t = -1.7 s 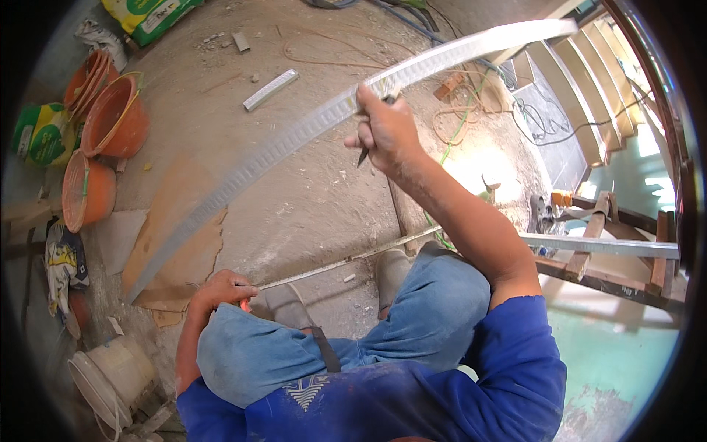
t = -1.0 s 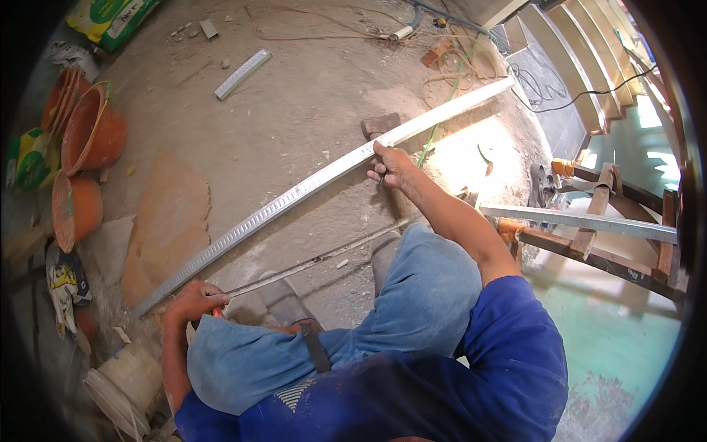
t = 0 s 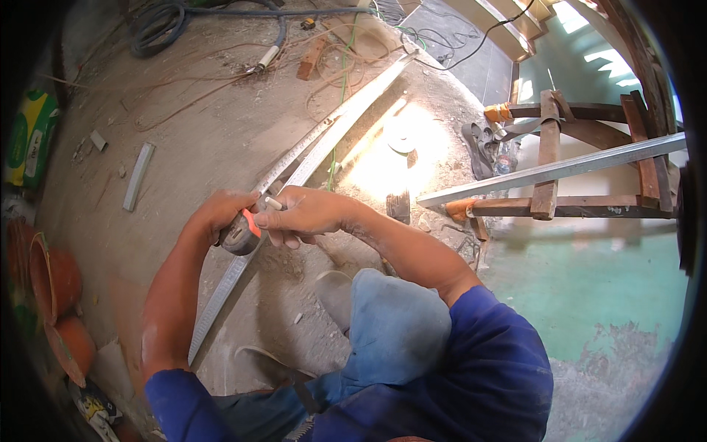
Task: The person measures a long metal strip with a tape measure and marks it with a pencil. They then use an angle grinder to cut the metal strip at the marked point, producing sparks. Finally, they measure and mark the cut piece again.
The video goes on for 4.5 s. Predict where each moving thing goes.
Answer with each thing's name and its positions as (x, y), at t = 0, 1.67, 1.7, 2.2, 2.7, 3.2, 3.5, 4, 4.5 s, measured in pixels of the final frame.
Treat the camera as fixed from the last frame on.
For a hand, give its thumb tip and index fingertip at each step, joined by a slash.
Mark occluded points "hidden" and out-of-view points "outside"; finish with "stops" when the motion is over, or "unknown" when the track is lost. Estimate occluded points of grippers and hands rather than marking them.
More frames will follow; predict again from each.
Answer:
long silver metal strip: (298, 179) (279, 201) (275, 205) (283, 210) (285, 214) (280, 224) (284, 222) (280, 235) (277, 242)
orange and grey tape measure: (241, 233) (182, 347) (182, 354) (199, 368) (199, 367) (203, 368) (204, 371) (203, 380) (205, 395)
black marker pen with white end: (274, 204) (331, 152) (329, 149) (342, 143) (343, 145) (343, 143) (350, 139) (351, 139) (354, 142)
left hand: (255, 194)/(255, 213) (185, 312)/(185, 319) (182, 323)/(182, 330) (197, 342)/(198, 349) (201, 340)/(202, 350) (201, 344)/(200, 352) (200, 346)/(199, 353) (199, 358)/(198, 363) (198, 373)/(194, 380)
right hand: (254, 220)/(281, 243) (311, 143)/(314, 148) (314, 140)/(317, 146) (328, 138)/(329, 143) (330, 137)/(331, 143) (330, 135)/(332, 142) (338, 129)/(338, 134) (341, 125)/(339, 130) (342, 122)/(340, 128)

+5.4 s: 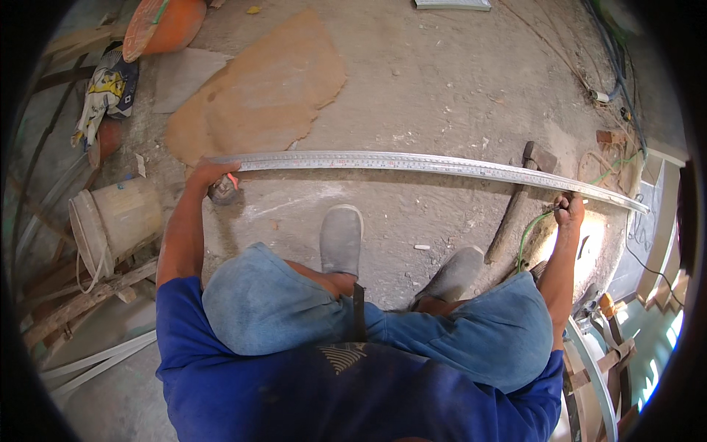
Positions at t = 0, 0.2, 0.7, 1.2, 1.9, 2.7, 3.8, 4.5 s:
long silver metal strip: (425, 162) (427, 164) (422, 166) (438, 166) (444, 164) (464, 167) (448, 165) (446, 165)
black marker pen with white end: (564, 202) (565, 203) (562, 213) (504, 171) (347, 130) (357, 109) (344, 140) (332, 151)
right hand: (574, 185)/(570, 187) (573, 187)/(570, 187) (573, 200)/(562, 204) (508, 154)/(503, 136) (322, 143)/(326, 143) (355, 111)/(354, 105) (326, 142)/(328, 142) (317, 158)/(318, 154)

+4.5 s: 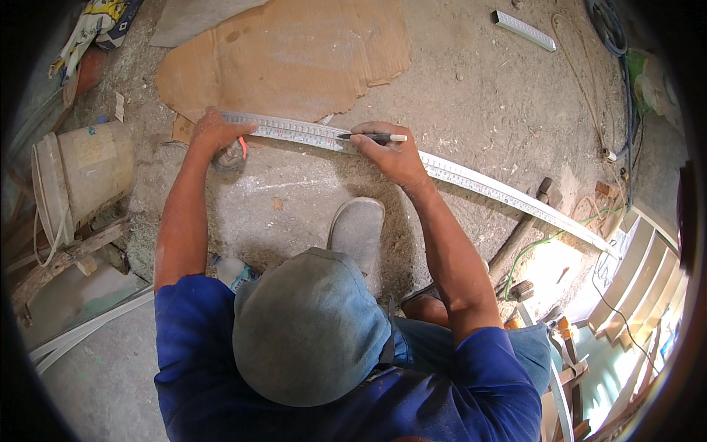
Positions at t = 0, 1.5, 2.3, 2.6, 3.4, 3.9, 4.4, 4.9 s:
long silver metal strip: (470, 177) (470, 177) (469, 178) (469, 178) (470, 176) (469, 178) (515, 196) (565, 236)
orange and grey tape measure: (231, 155) (231, 154) (230, 154) (231, 154) (231, 153) (230, 155) (217, 143) (223, 159)
black marker pen with white end: (373, 137) (371, 137) (370, 137) (371, 137) (372, 136) (370, 136) (406, 131) (533, 233)
left hand: (256, 128)/(212, 117) (254, 128)/(212, 117) (254, 128)/(213, 118) (255, 128)/(213, 117) (255, 127)/(213, 117) (252, 129)/(217, 119) (237, 121)/(221, 101) (267, 150)/(254, 147)
right hand: (356, 140)/(355, 136) (355, 141)/(354, 136) (354, 141)/(353, 137) (355, 141)/(353, 136) (356, 140)/(354, 137) (355, 139)/(353, 136) (402, 140)/(405, 137) (522, 229)/(529, 218)

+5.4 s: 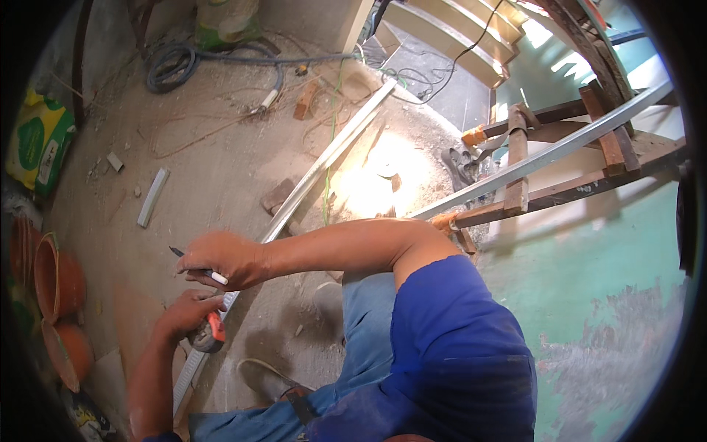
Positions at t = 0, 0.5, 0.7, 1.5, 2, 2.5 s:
long silver metal strip: (294, 202) (294, 202) (294, 202) (278, 226) (280, 234) (274, 248)
orange and grey tape measure: (208, 331) (247, 324) (238, 316) (175, 291) (176, 290) (165, 303)
black marker pen with white end: (203, 269) (235, 241) (236, 223) (279, 196) (324, 152) (322, 149)
left hand: (219, 304)/(220, 313) (260, 303)/(258, 312) (250, 298)/(248, 306) (178, 283)/(164, 271) (181, 281)/(169, 270) (143, 280)/(135, 274)
right hand: (195, 280)/(188, 270) (225, 250)/(220, 239) (230, 228)/(227, 217) (271, 206)/(274, 205) (311, 153)/(317, 162) (310, 149)/(316, 160)

